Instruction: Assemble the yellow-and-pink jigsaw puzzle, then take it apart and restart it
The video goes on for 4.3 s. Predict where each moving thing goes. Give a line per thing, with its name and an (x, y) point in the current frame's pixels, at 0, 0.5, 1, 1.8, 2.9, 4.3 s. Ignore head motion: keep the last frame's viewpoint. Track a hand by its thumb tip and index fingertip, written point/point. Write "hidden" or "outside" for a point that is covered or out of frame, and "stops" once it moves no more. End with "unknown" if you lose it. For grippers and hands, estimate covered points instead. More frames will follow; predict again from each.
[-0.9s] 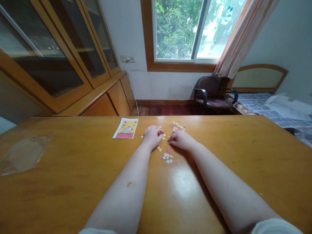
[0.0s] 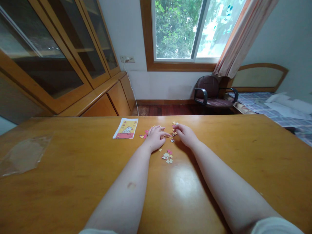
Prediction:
left hand: (163, 138)/(169, 136) (160, 135)/(164, 135) (160, 135)/(164, 133) stops
right hand: (177, 130)/(172, 130) (174, 133)/(172, 133) (168, 147)/(164, 144) (173, 137)/(172, 137) (167, 144)/(170, 145) (168, 152)/(168, 151)

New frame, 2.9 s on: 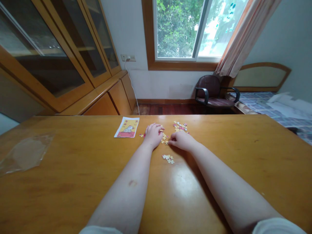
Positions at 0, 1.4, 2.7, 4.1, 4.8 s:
right hand: (168, 143)/(172, 144) (169, 152)/(169, 150) (175, 140)/(175, 140) (173, 133)/(173, 133) (174, 135)/(175, 136)

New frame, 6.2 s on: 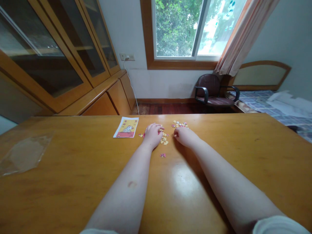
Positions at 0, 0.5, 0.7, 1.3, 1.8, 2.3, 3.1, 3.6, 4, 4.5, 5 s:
pile of pink and yellow puzzle pieces: (164, 138) (164, 138) (164, 138) (162, 134) (166, 140) (169, 146) (167, 151) (167, 151) (167, 156) (165, 157) (169, 156)
left hand: (161, 132)/(164, 130) (159, 131)/(162, 129) (152, 129)/(147, 124) (164, 134)/(160, 125) (167, 138)/(169, 131) (168, 138)/(171, 134) (155, 130)/(148, 123) (153, 130)/(144, 127) (164, 128)/(166, 126) (169, 140)/(174, 137) (156, 129)/(161, 128)
right hand: (176, 136)/(174, 136) (181, 124)/(182, 121) (175, 134)/(178, 121) (176, 129)/(179, 120) (165, 138)/(162, 128) (166, 133)/(163, 128) (171, 125)/(164, 127) (169, 128)/(163, 129) (158, 153)/(155, 140) (164, 163)/(157, 151) (179, 135)/(183, 121)

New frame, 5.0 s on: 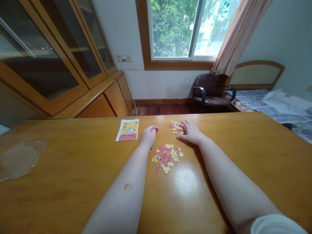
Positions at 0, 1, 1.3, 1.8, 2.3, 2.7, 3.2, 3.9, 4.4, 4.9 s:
pile of multicolored patterned puzzle pieces: (178, 127) (161, 127) (160, 125) (164, 126) stops
pile of pink and yellow puzzle pieces: (167, 157) (167, 157) (167, 157) (167, 157) (165, 157) (165, 160) (165, 158) (165, 158) (163, 161) (165, 165)
left hand: (154, 130)/(159, 129) (155, 130)/(159, 131) (154, 129)/(157, 132) (157, 134)/(159, 134) (165, 161)/(159, 143) (169, 170)/(166, 147) (157, 150)/(158, 144) (152, 146)/(154, 148) (156, 156)/(157, 153) (161, 171)/(163, 172)
right hand: (177, 136)/(181, 121) (158, 131)/(159, 122) (159, 124)/(160, 113) (173, 133)/(174, 123) (167, 173)/(165, 144) (166, 174)/(163, 147) (172, 150)/(170, 139) (176, 149)/(176, 141) (164, 171)/(166, 146) (177, 160)/(177, 140)

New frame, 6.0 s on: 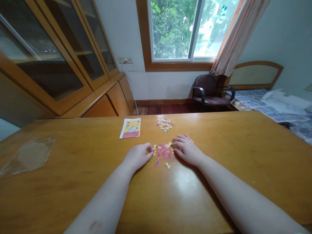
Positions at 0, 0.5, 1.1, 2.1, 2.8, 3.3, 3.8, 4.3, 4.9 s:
left hand: (152, 153)/(152, 152) (151, 151)/(153, 151) (152, 152)/(159, 148) (159, 158)/(166, 155) (158, 156)/(163, 155) (158, 155)/(162, 154) (162, 161)/(168, 157) (163, 162)/(168, 160) (162, 162)/(168, 161)
right hand: (175, 149)/(171, 148) (177, 148)/(171, 147) (171, 152)/(168, 145) (170, 160)/(165, 153) (169, 164)/(164, 154) (168, 169)/(164, 155) (173, 152)/(170, 152) (170, 157)/(166, 151) (174, 151)/(172, 148)

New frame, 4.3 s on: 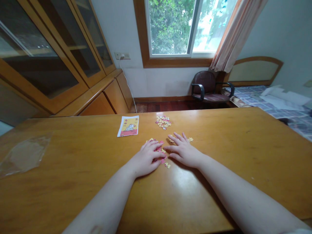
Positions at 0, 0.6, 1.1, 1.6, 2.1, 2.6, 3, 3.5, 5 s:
left hand: (162, 160)/(167, 158) (161, 161)/(167, 159) (158, 153)/(162, 152) (148, 147)/(151, 147) (158, 150)/(155, 138) (156, 148)/(159, 143) (160, 149)/(161, 137) (160, 146)/(160, 134) (159, 145)/(158, 135)
right hand: (169, 155)/(164, 149) (173, 148)/(171, 146) (170, 159)/(169, 158) (164, 156)/(162, 142) (172, 146)/(179, 133) (166, 152)/(168, 136) unknown

